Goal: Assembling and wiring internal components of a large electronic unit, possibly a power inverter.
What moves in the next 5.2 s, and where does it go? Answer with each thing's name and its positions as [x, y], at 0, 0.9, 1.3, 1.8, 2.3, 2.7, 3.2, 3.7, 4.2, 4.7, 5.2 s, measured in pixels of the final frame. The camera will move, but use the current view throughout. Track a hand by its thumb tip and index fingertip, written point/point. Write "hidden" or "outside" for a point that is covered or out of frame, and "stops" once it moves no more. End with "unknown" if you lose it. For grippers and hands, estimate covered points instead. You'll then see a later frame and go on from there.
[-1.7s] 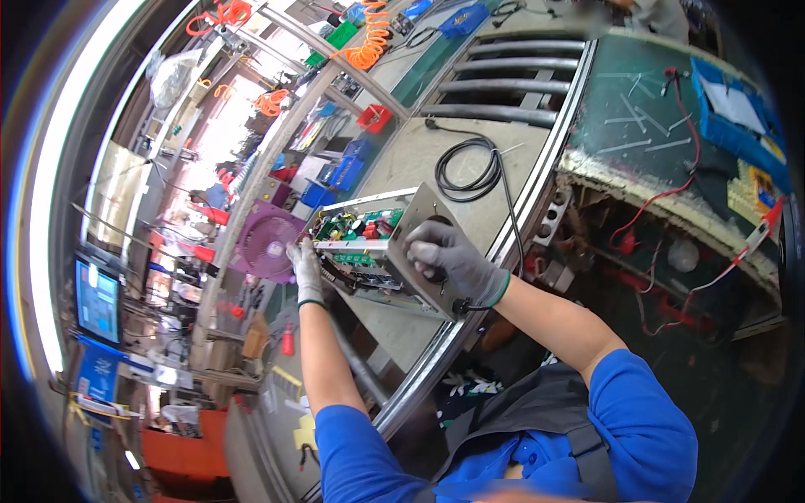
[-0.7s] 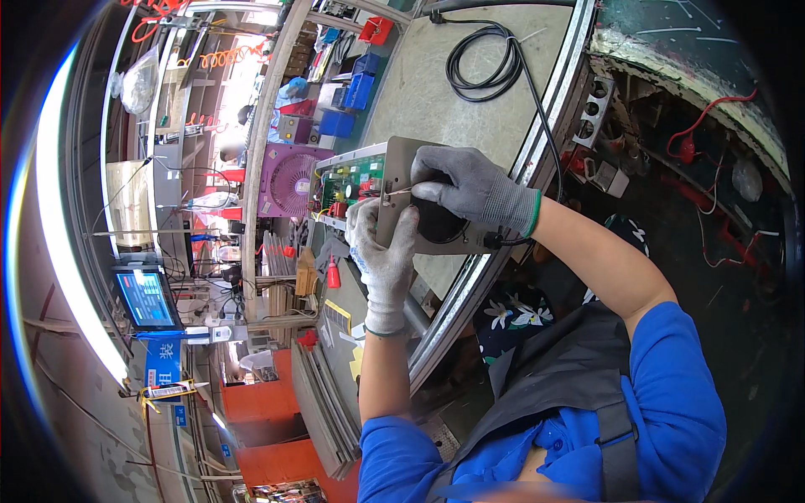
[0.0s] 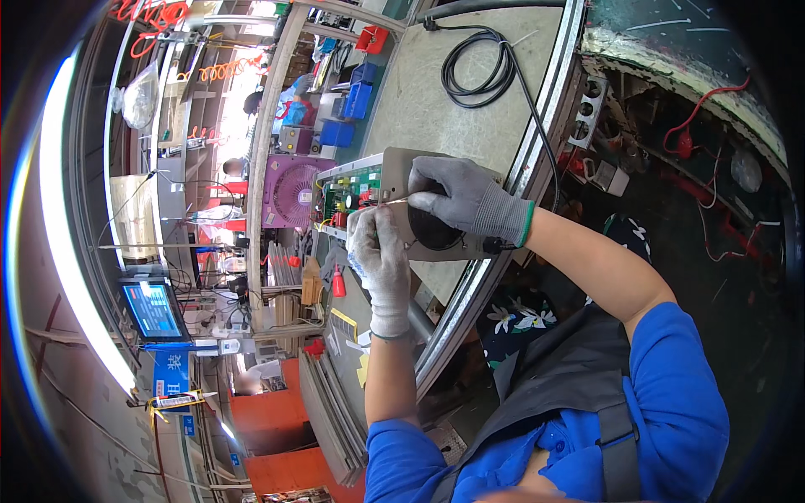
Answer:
metal tweezers: [398, 201] [416, 325] [380, 322] [392, 350] [405, 377] [406, 376] [388, 366] [390, 365] [392, 364] [318, 264] [276, 222]
long white barcode label strip: hidden [375, 347] [370, 351] [367, 349] [373, 373] stops
small white barcode sticker: hidden hidden hidden hidden hidden hidden hidden hidden hidden [315, 268] [271, 225]
left hand: [384, 212]/[390, 216] [401, 352]/[381, 355] [410, 344]/[390, 334] [377, 352]/[372, 342] [377, 385]/[374, 388] [378, 379]/[373, 376] [402, 376]/[395, 370] [402, 375]/[395, 369] [403, 375]/[395, 369] [405, 381]/[381, 379] [412, 385]/[382, 382]
right hand: [416, 199]/[422, 190] [423, 326]/[422, 321] [382, 326]/[387, 319] [388, 347]/[384, 341] [408, 370]/[407, 369] [408, 372]/[409, 368] [392, 363]/[391, 358] [394, 365]/[395, 358] [393, 363]/[396, 358] [319, 266]/[322, 258] [277, 222]/[279, 217]

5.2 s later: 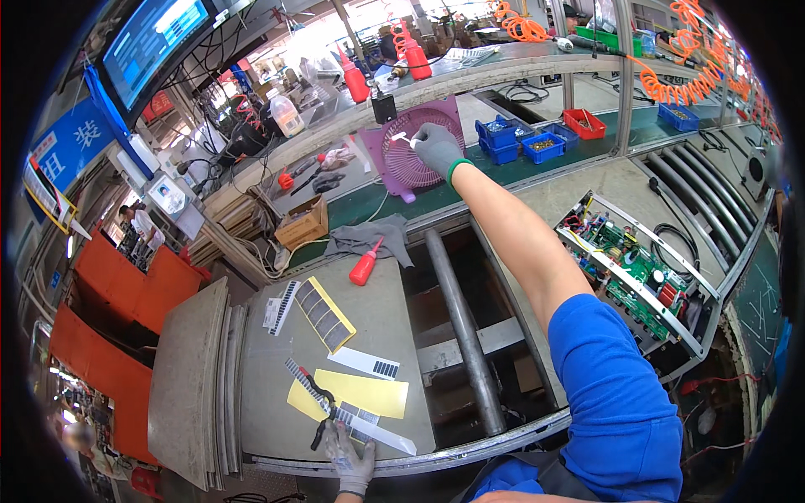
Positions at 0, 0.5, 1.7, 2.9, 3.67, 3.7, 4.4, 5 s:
metal tweezers: [409, 140] [408, 142] [687, 316] hidden [367, 402] [366, 402] [363, 397] hidden
long white barcode label strip: [346, 416] [346, 416] [346, 416] [346, 416] [344, 411] [342, 408] [339, 396] [308, 393]
yellow backing sheet with silver labels: [327, 409] [327, 409] [327, 409] [327, 409] [322, 402] [322, 401] [322, 401] [352, 415]
small white barcode sticker: [399, 136] [399, 137] [672, 300] hidden hidden hidden hidden hidden
left hand: [371, 447]/[337, 422] [373, 445]/[339, 423] [619, 318]/[613, 276] [479, 373]/[461, 353] [372, 419]/[357, 407] [373, 418]/[357, 407] [362, 403]/[354, 402] [275, 404]/[276, 400]
right hand: [412, 142]/[417, 141] [413, 144]/[414, 144] [690, 328]/[685, 320] [581, 431]/[573, 424] [379, 404]/[377, 396] [378, 404]/[377, 396] [371, 399]/[375, 393] [382, 416]/[374, 401]

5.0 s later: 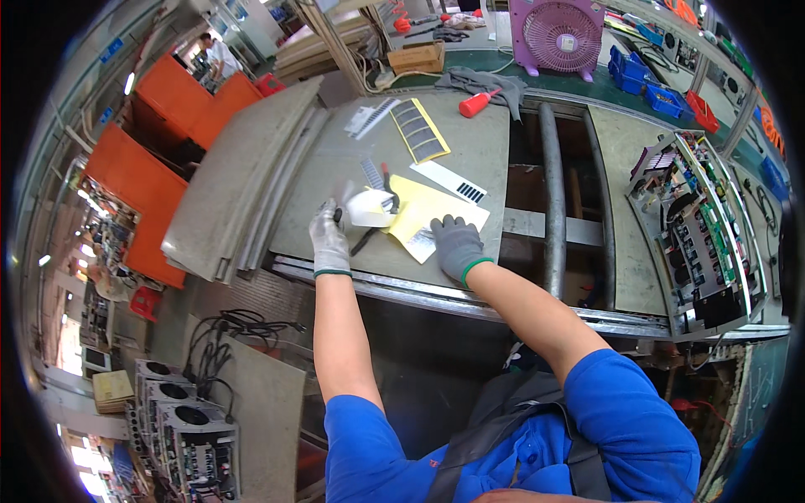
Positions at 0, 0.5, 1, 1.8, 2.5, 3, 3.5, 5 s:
open metal inverter unit with power cord: [694, 236] [694, 236] [694, 236] [694, 236] [686, 212] [691, 208] [700, 219] [712, 230]
long white barcode label strip: [369, 204] [384, 226] stops
yellow backing sheet with silver labels: [409, 235] [391, 219] stops
silver rectangular rating label: [425, 238] [542, 257] [698, 340] [729, 351] [725, 312] [722, 314] [703, 302] [705, 300]
left hand: [333, 198]/[336, 195] [532, 287]/[551, 279] [710, 370]/[725, 292] [705, 319]/[698, 297] [712, 218]/[706, 188] [706, 227]/[701, 185] [712, 235]/[709, 196] [712, 223]/[709, 193]
right hand: [442, 245]/[439, 228] [554, 265]/[533, 261] [705, 355]/[705, 331] [725, 366]/[734, 360] [730, 331]/[722, 324] [729, 332]/[724, 321] [712, 318]/[708, 310] [714, 317]/[710, 307]

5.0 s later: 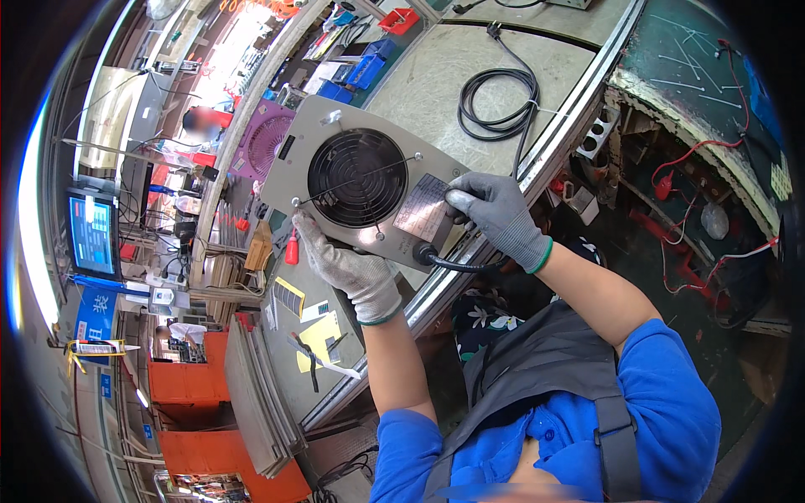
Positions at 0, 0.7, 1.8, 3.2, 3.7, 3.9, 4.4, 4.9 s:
open metal inverter unit with power cord: [358, 179] [364, 184] [355, 183] [376, 226] stops
red glue squeeze bottle: [292, 249] [292, 249] [292, 249] [292, 249] [325, 266] [316, 303] [315, 211] [502, 8]
left hand: [304, 227]/[303, 200] [333, 220]/[305, 208] [277, 215]/[285, 206] [313, 254]/[297, 255] [331, 277]/[327, 275] [316, 300]/[322, 304] [325, 237]/[314, 223] [319, 278]/[318, 276]
right hand: [449, 196]/[444, 194] [462, 176]/[485, 175] [456, 131]/[450, 117] [513, 175]/[523, 184] [490, 104]/[499, 104] [423, 105]/[423, 107] [310, 233]/[329, 205] [501, 6]/outside

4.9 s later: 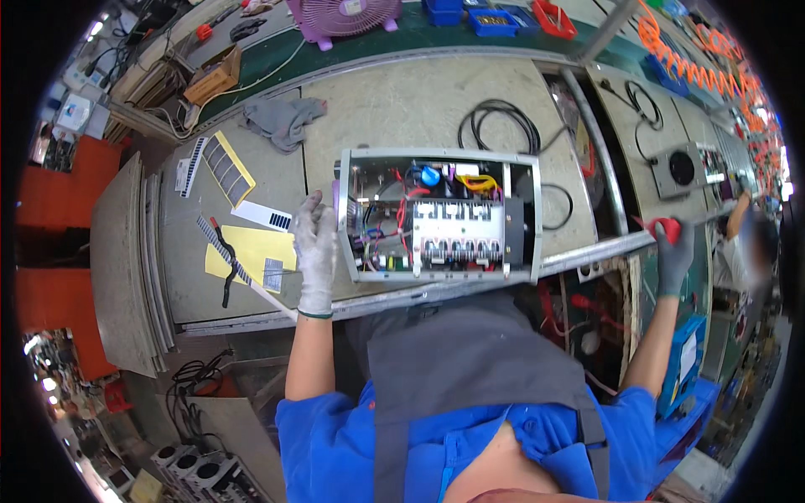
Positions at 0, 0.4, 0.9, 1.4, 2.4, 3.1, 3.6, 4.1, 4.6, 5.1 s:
red glue squeeze bottle: [664, 229] [415, 174] [395, 170] [392, 179] [385, 174] [427, 163] [426, 174] [399, 175] [389, 175] [382, 179]
left hand: [327, 210]/[319, 199] [365, 209]/[328, 178] [363, 214]/[331, 183] stops
right hand: [664, 220]/[677, 214] [404, 185]/[428, 162] [388, 180]/[403, 167] [381, 188]/[398, 178] [374, 180]/[386, 170] [426, 163]/[444, 159] [419, 181]/[441, 176] [388, 184]/[401, 170] [375, 180]/[385, 166] [369, 182]/[379, 166]

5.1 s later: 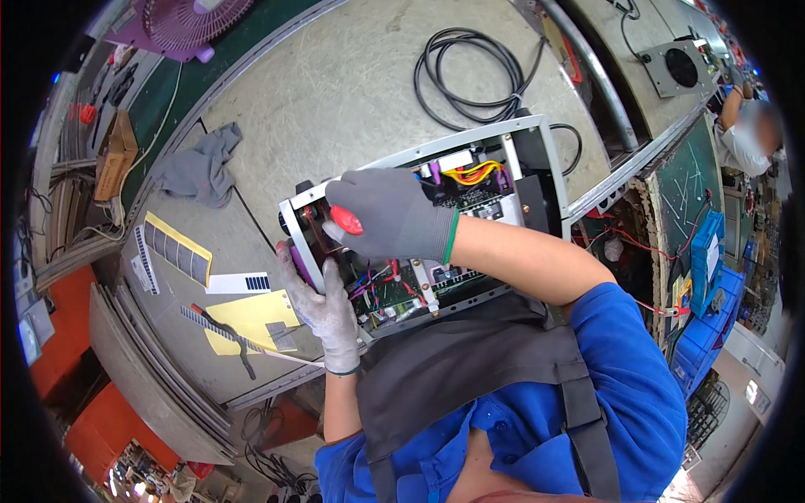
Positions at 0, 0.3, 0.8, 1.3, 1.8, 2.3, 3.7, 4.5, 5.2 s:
red glue squeeze bottle: [346, 220] [525, 216] [501, 187] [531, 180] [530, 185] [545, 184] [517, 252] [505, 235] [528, 232]
left hand: [329, 264]/[283, 249] [339, 257]/[273, 242] [414, 186]/[395, 140] [408, 199]/[373, 145] [398, 226]/[373, 195] [395, 229]/[372, 197] [457, 147]/[450, 117] [463, 141]/[458, 110] [297, 312]/[270, 305]
right hand: [332, 230]/[334, 201] [523, 212]/[547, 188] [480, 187]/[507, 177] [510, 173]/[534, 158] [518, 177]/[537, 168] [534, 175]/[554, 173] [495, 250]/[525, 248] [489, 232]/[505, 238] [511, 226]/[542, 215]

